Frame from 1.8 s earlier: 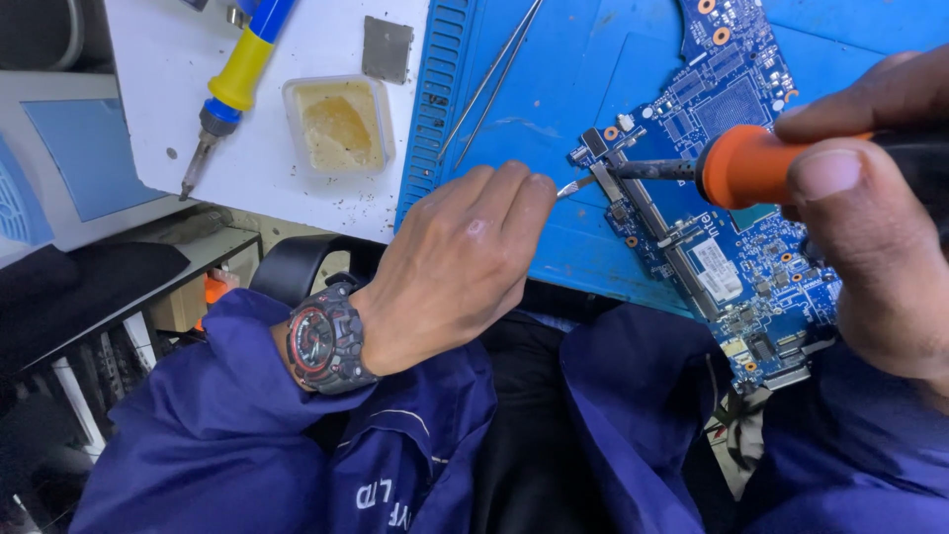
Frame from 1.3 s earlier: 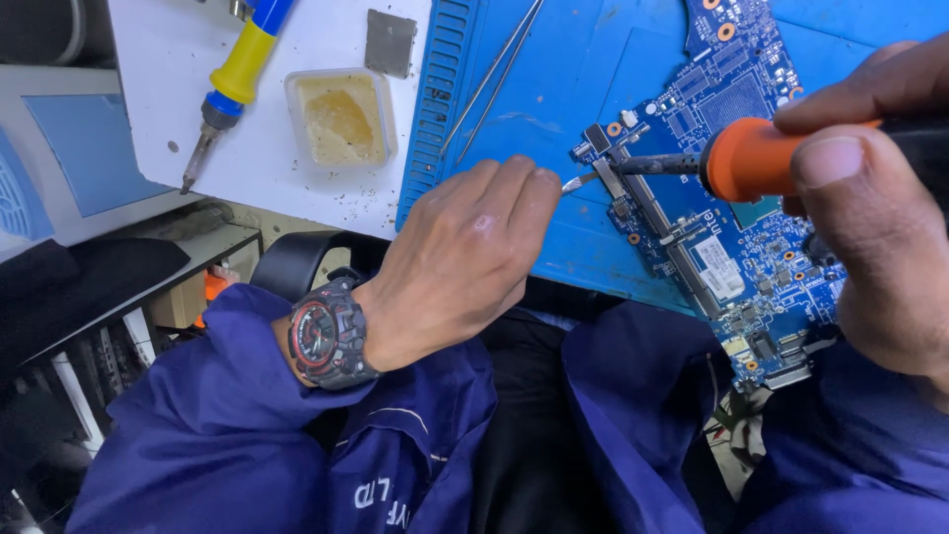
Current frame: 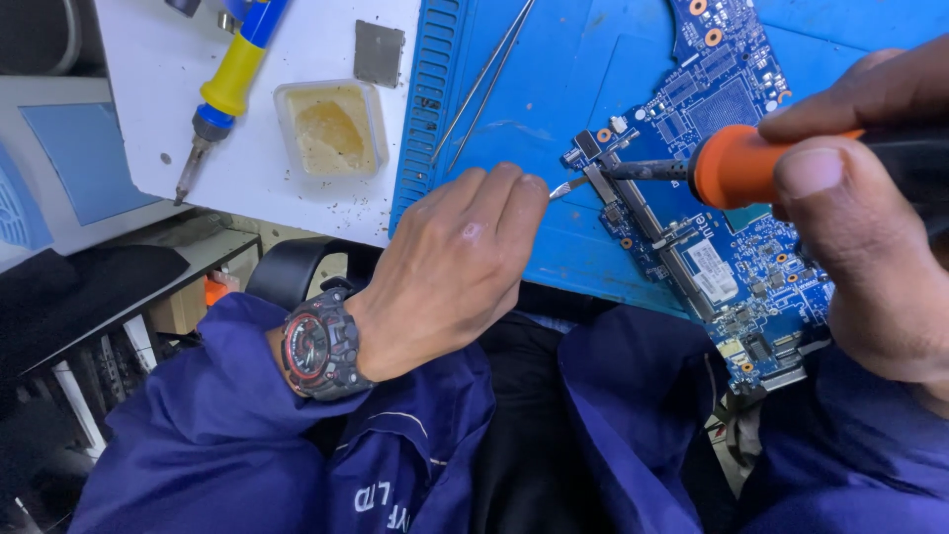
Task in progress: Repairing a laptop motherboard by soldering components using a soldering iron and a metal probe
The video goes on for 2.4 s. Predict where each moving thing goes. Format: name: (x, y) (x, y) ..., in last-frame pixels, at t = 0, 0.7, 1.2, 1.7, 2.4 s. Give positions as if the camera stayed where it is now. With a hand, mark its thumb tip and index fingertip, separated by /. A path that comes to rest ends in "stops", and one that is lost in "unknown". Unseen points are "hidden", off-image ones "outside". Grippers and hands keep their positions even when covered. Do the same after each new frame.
left hand: (471, 230)/(512, 231) (475, 226)/(515, 231) (479, 222)/(514, 226) (483, 214)/(516, 225) (492, 217)/(516, 224)
right hand: (811, 156)/(782, 119) (813, 159)/(782, 126) (811, 163)/(788, 125) (809, 162)/(783, 125) (789, 171)/(782, 117)

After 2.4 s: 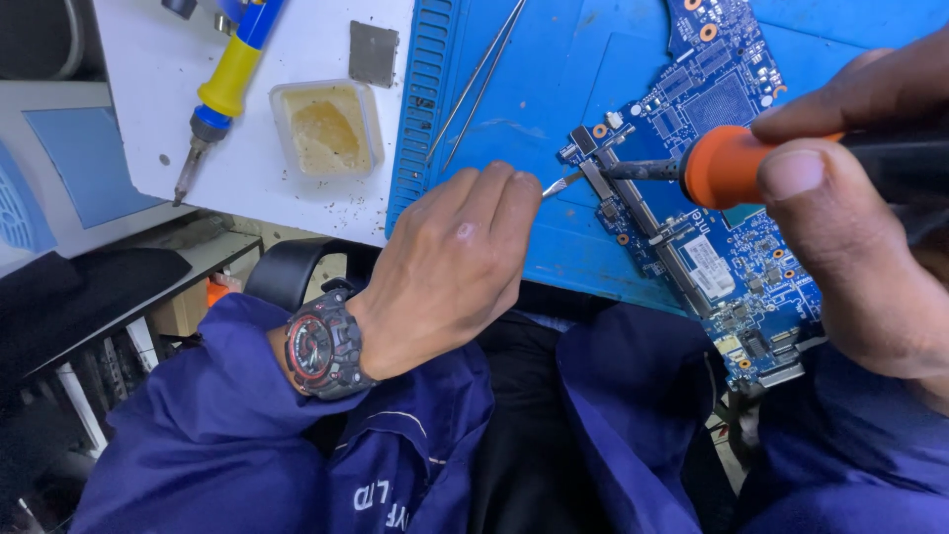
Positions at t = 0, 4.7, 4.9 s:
orange and black soldering iron: (744, 166) (729, 171) (726, 181)
left hand: (487, 216)/(511, 222) (478, 233)/(515, 231) (509, 224)/(519, 239)
right hand: (780, 166)/(774, 113) (772, 141)/(763, 132) (759, 155)/(756, 154)

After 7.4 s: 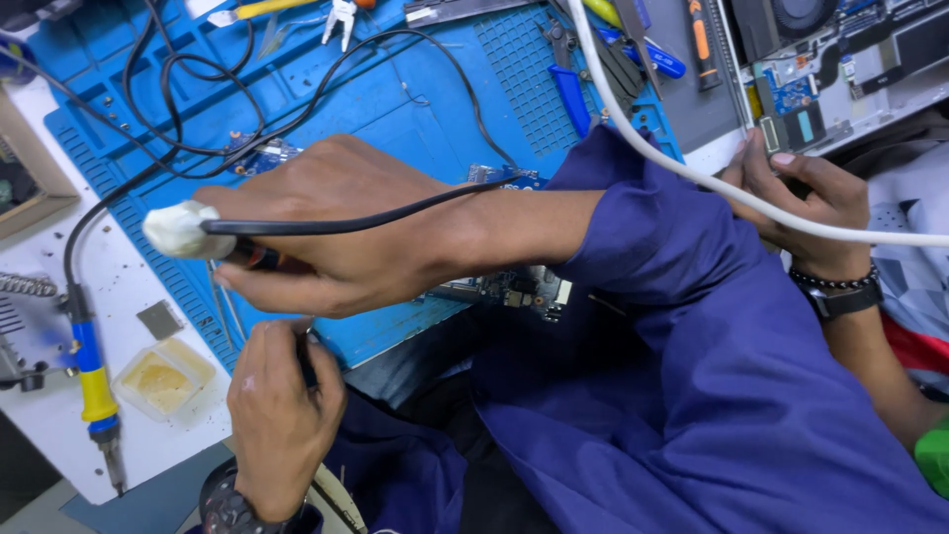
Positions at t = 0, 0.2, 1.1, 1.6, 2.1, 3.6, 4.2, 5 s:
orange and black soldering iron: (259, 257) (223, 233) (242, 279) (246, 287) (248, 289) (293, 199) (235, 210) (254, 208)
flat-ended metal probe: (307, 356) (314, 323) (331, 302) (332, 299) (334, 298) (307, 327) stops
long steel tweezers: (225, 309) (225, 309) (225, 309) (225, 309) (225, 309) (225, 309) (184, 230) outside
left hand: (310, 343)/(308, 337) (301, 341)/(302, 338) (292, 355)/(293, 348) (292, 357)/(294, 348) (292, 359)/(291, 352) (285, 335)/(254, 303) (208, 258)/(176, 245) outside
right hand: (224, 270)/(213, 246) (190, 265)/(221, 246) (221, 270)/(244, 266) (227, 280)/(248, 273) (229, 280)/(247, 272) (227, 240)/(298, 217) (198, 225)/(232, 201) (248, 220)/(254, 179)

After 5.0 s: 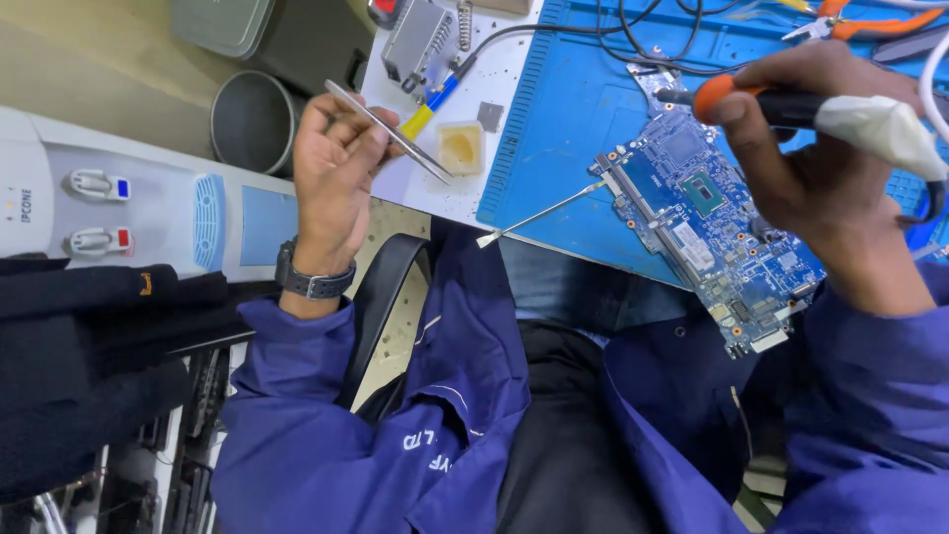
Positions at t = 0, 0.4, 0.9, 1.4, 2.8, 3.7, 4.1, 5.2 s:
orange and black soldering iron: (727, 98) (721, 111) (710, 118) (708, 121) (705, 127) stops
long steel tweezers: (387, 131) (386, 152) (401, 156) stops
left hand: (385, 131)/(361, 108) (389, 152)/(373, 147) (418, 160)/(394, 150) stops
right hand: (726, 99)/(741, 83) (725, 117)/(746, 95) (708, 129)/(723, 83) (704, 127)/(720, 90) (700, 134)/(732, 123) (701, 142)/(721, 100) stops

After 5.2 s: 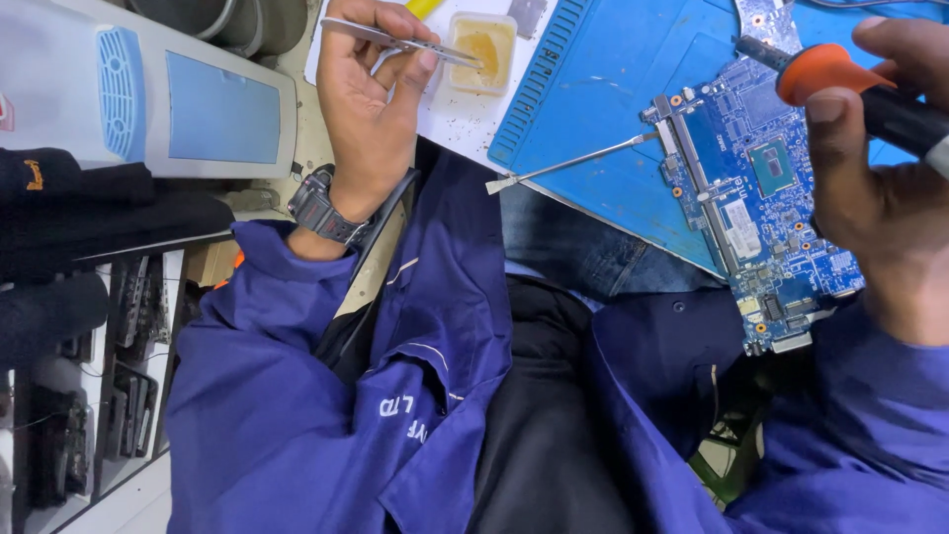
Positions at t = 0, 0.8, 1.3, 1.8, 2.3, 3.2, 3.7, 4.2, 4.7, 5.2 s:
orange and black soldering iron: (830, 77) (826, 77) (827, 79) (826, 80) (822, 83) (919, 99) (842, 126) (823, 125) (807, 131) (804, 129)
long steel tweezers: (402, 42) (403, 42) (395, 41) (401, 42) (403, 44) (604, 53) (642, 72) stops
left hand: (431, 48)/(398, 34) (431, 48)/(399, 35) (428, 46)/(390, 36) (433, 50)/(395, 35) (435, 49)/(399, 37) (637, 69)/(621, 50) (659, 83)/(664, 73) stops
right hand: (828, 93)/(861, 39) (823, 99)/(862, 40) (824, 103)/(864, 37) (825, 99)/(859, 42) (817, 104)/(854, 47) outside/(941, 84) (906, 112)/(880, 113) (879, 114)/(855, 111) (854, 122)/(840, 114) (852, 120)/(838, 115)

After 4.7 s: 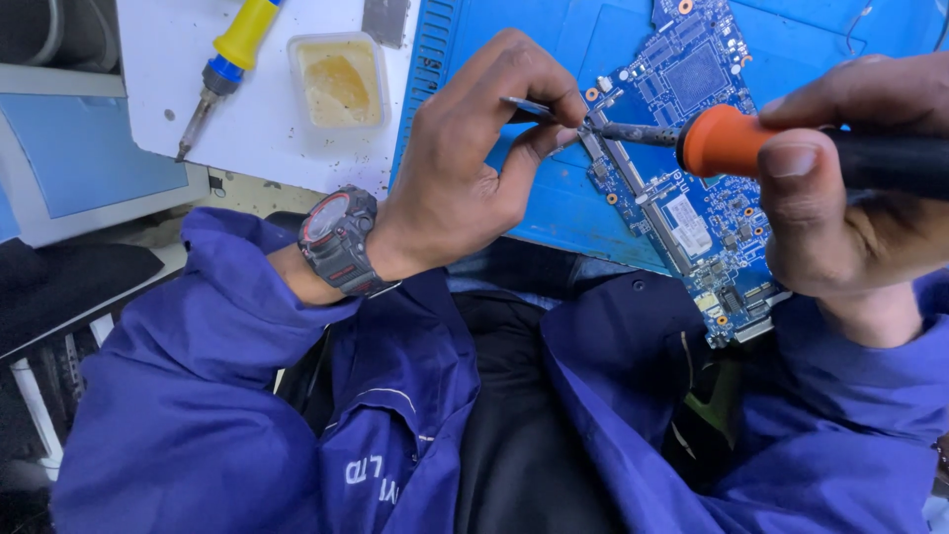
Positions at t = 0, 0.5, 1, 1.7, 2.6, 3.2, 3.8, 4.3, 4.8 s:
orange and black soldering iron: (744, 144) (741, 140) (739, 139) (750, 137) (738, 135) (757, 131) (753, 130) (803, 73) (789, 47)
long steel tweezers: (543, 113) (542, 112) (532, 102) (537, 100) (537, 97) (518, 86) (518, 82) (356, 122) (225, 143)
left hand: (558, 117)/(568, 122) (555, 116)/(565, 121) (545, 114)/(562, 108) (543, 117)/(562, 108) (545, 112)/(563, 100) (546, 99)/(543, 94) (544, 102)/(543, 94) (396, 122)/(360, 115) (255, 140)/(200, 140)
right hand: (797, 143)/(780, 112) (795, 138)/(777, 111) (799, 134)/(774, 107) (812, 134)/(788, 111) (795, 138)/(770, 102) (815, 126)/(784, 103) (819, 122)/(786, 103) (764, 142)/(798, 84) (776, 111)/(800, 17)

